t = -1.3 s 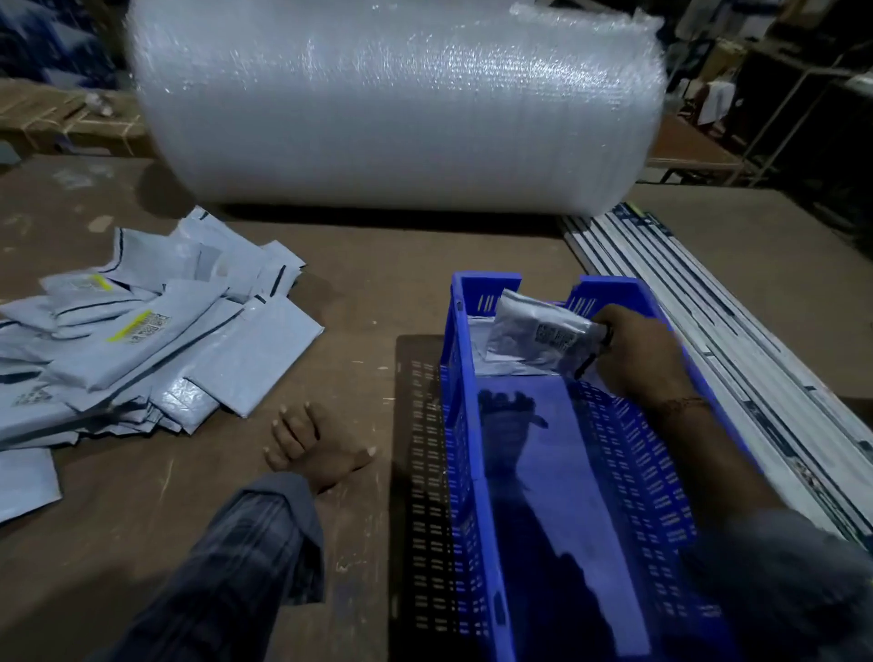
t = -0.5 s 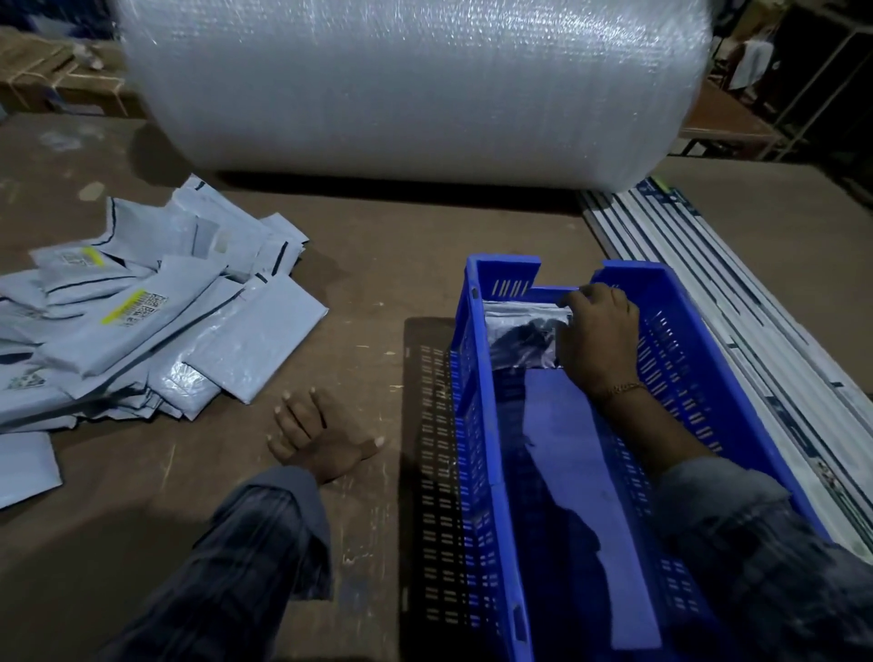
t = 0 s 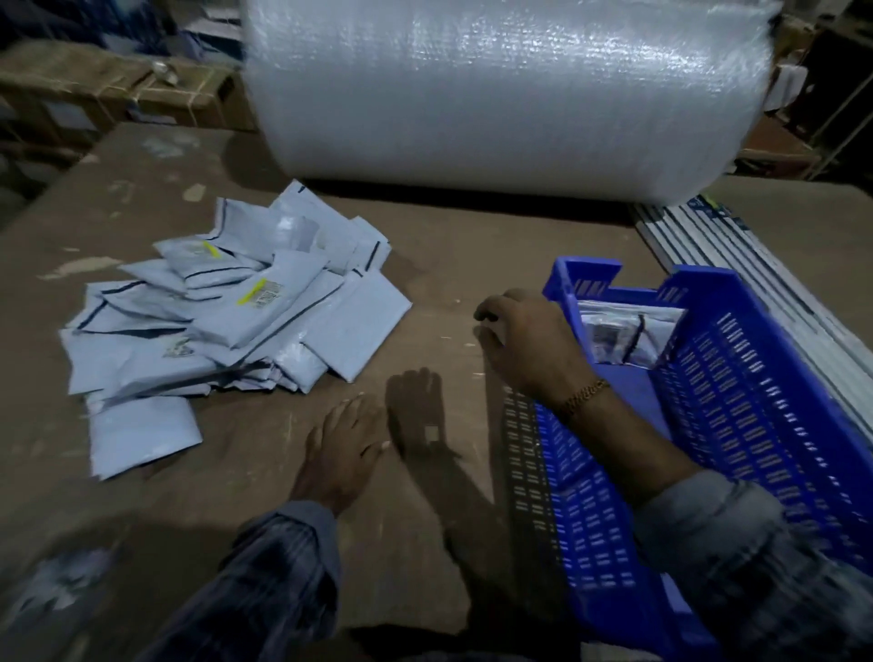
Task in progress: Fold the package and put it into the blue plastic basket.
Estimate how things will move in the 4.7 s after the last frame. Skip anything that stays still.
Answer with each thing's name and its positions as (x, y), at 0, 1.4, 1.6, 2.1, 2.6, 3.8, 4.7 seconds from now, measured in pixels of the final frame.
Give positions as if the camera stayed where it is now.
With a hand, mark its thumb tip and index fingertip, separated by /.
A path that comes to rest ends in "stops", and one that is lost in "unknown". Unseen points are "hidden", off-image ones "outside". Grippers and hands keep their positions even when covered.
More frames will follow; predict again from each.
white barcoded mailer with black stripe: (357, 322) (397, 422) (377, 463) (371, 470) (366, 469) (356, 471) (364, 490)
left hand: (386, 433)/(370, 405) (279, 441)/(269, 417) (317, 439)/(304, 412) (343, 472)/(345, 429) (351, 472)/(358, 433) (334, 470)/(341, 428) (343, 474)/(327, 414)
right hand: (478, 324)/(482, 313) (432, 442)/(437, 412) (425, 466)/(424, 456) (386, 456)/(397, 419) (375, 464)/(383, 426) (367, 453)/(379, 417) (345, 498)/(383, 462)

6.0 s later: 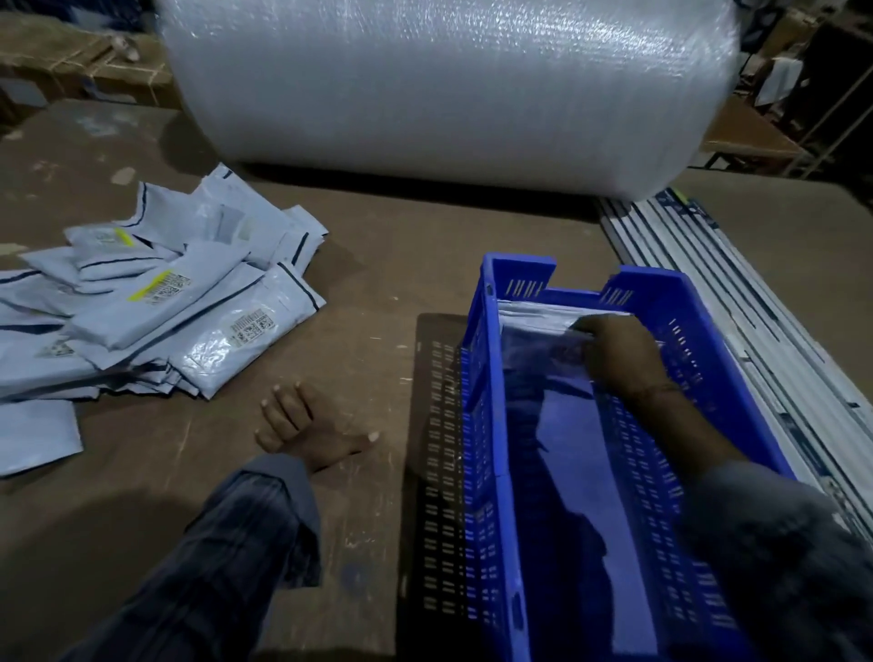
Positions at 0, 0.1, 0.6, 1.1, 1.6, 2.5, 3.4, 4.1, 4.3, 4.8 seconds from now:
white mailer with yellow-marked label: (157, 291) (157, 291) (157, 291) (157, 291) (157, 291) (186, 299) (267, 502) stops
left hand: (388, 432)/(305, 399) (385, 430)/(302, 392) (380, 435)/(339, 423) (328, 437)/(288, 388) (175, 499)/(154, 417) (151, 500)/(153, 417) (126, 449)/(152, 423) (237, 482)/(254, 438) stops
right hand: (586, 353)/(573, 346) (573, 355)/(566, 351) (584, 340)/(577, 320) (361, 334)/(365, 320) (172, 372)/(183, 353) (186, 329)/(172, 346) (329, 527)/(303, 493) (282, 501)/(306, 462) (283, 499)/(303, 460) (273, 513)/(295, 471)

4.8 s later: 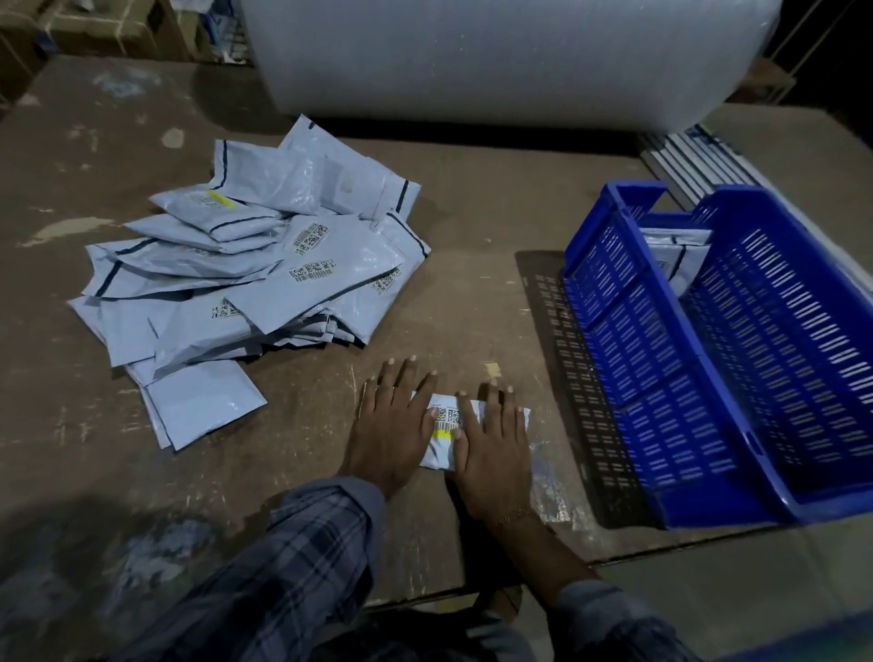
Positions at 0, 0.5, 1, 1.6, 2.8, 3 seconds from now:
white mailer with yellow-marked label: (443, 430) (442, 430) (439, 432) (445, 427) (444, 452) (443, 451)
left hand: (427, 410)/(427, 371) (424, 413)/(417, 373) (416, 421)/(404, 380) (378, 410)/(363, 384) (428, 434)/(429, 393) (432, 439)/(430, 400)
right hand: (464, 429)/(470, 394) (458, 444)/(460, 405) (455, 453)/(456, 411) (450, 445)/(466, 445) (463, 447)/(471, 409) (462, 451)/(468, 413)

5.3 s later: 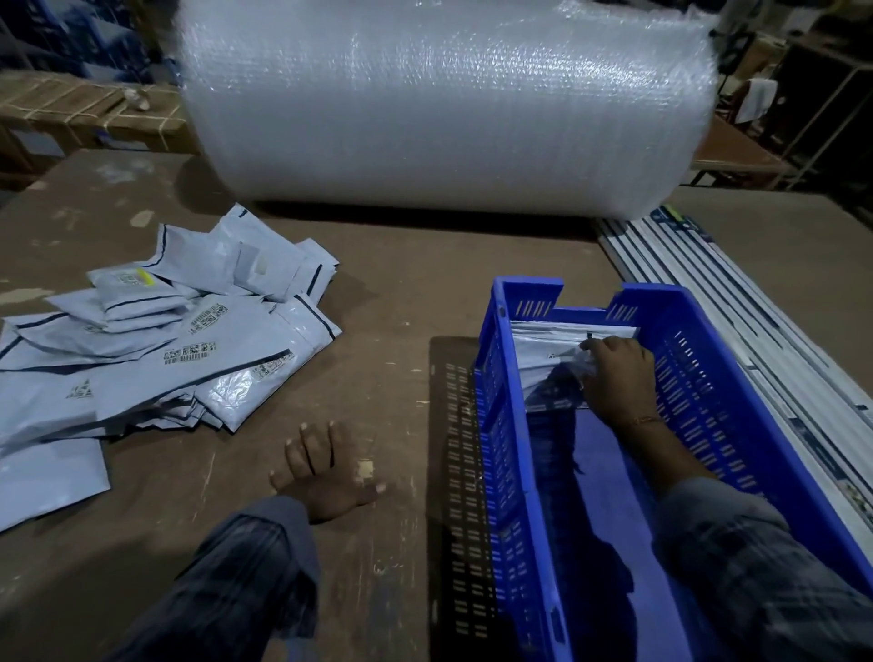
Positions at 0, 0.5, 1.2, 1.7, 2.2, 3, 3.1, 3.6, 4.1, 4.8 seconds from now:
white mailer with yellow-marked label: (565, 378) (597, 378) stops
white barcoded mailer with black stripe: (191, 355) (191, 355) (183, 360) (187, 357) (295, 516) (309, 513) stops
right hand: (584, 379)/(590, 357) (463, 336)/(465, 321) (201, 405)/(200, 394) (214, 394)/(206, 391) (314, 496)/(295, 491) (304, 521)/(323, 471) (306, 520)/(319, 474) (307, 518)/(313, 470) (306, 516)/(319, 468) (304, 536)/(316, 484)

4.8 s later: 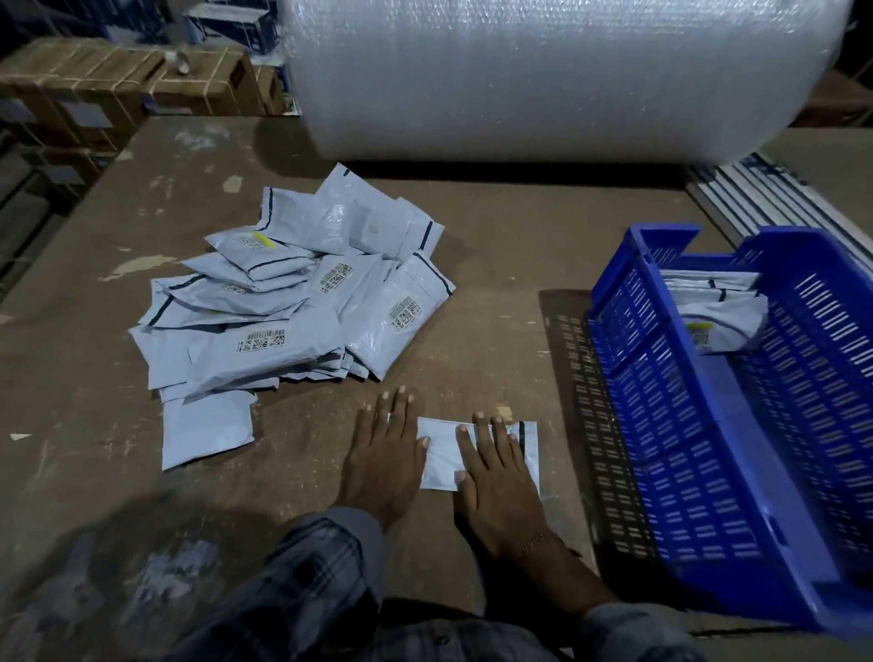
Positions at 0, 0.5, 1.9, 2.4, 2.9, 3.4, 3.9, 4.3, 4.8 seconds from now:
white barcoded mailer with black stripe: (453, 455) (455, 460) (441, 466) (439, 418) (463, 444) (460, 441) (457, 444) (503, 362) (759, 255)
left hand: (419, 438)/(404, 401) (420, 447)/(403, 410) (415, 471)/(413, 416) (374, 408)/(391, 362) (434, 441)/(430, 399) (434, 445)/(431, 406) (439, 453)/(402, 405) (450, 414)/(415, 379) (535, 411)/(459, 363)
right hand: (465, 471)/(468, 426) (467, 480)/(469, 435) (468, 480)/(470, 439) (486, 429)/(482, 424) (474, 449)/(484, 421) (470, 457)/(469, 416) (466, 462)/(474, 413) (557, 383)/(557, 373) (852, 287)/(863, 296)

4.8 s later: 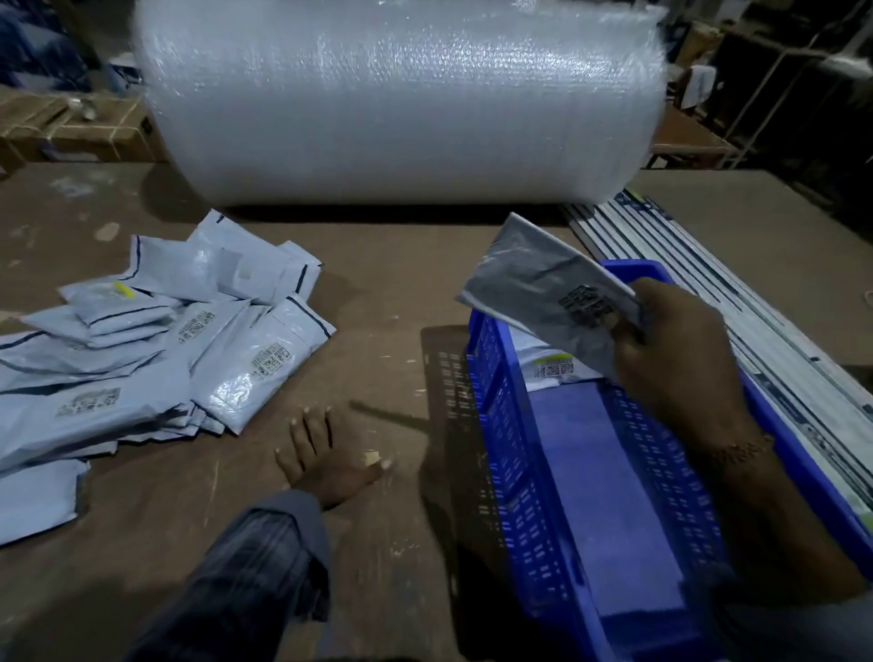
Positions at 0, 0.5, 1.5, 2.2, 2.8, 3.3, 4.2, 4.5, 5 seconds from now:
white barcoded mailer with black stripe: (548, 293) (570, 373) (589, 364) stops
glossy white barcoded mailer: (265, 363) (265, 363) (265, 363) (261, 359) (262, 377) (263, 521) (270, 521) (271, 520) (263, 531)
left hand: (397, 456)/(325, 409) (399, 454)/(331, 406) (233, 475)/(222, 472) (181, 491)/(154, 445) (189, 502)/(173, 457) (155, 512)/(156, 466) (234, 520)/(250, 480) (238, 517)/(254, 478) (227, 535)/(232, 480)
right hand: (622, 321)/(629, 329) (594, 373)/(588, 362) (405, 347)/(408, 331) (225, 430)/(234, 390) (270, 428)/(259, 408) (331, 534)/(326, 526) (273, 515)/(291, 480) (279, 512)/(291, 475) (252, 541)/(287, 497)

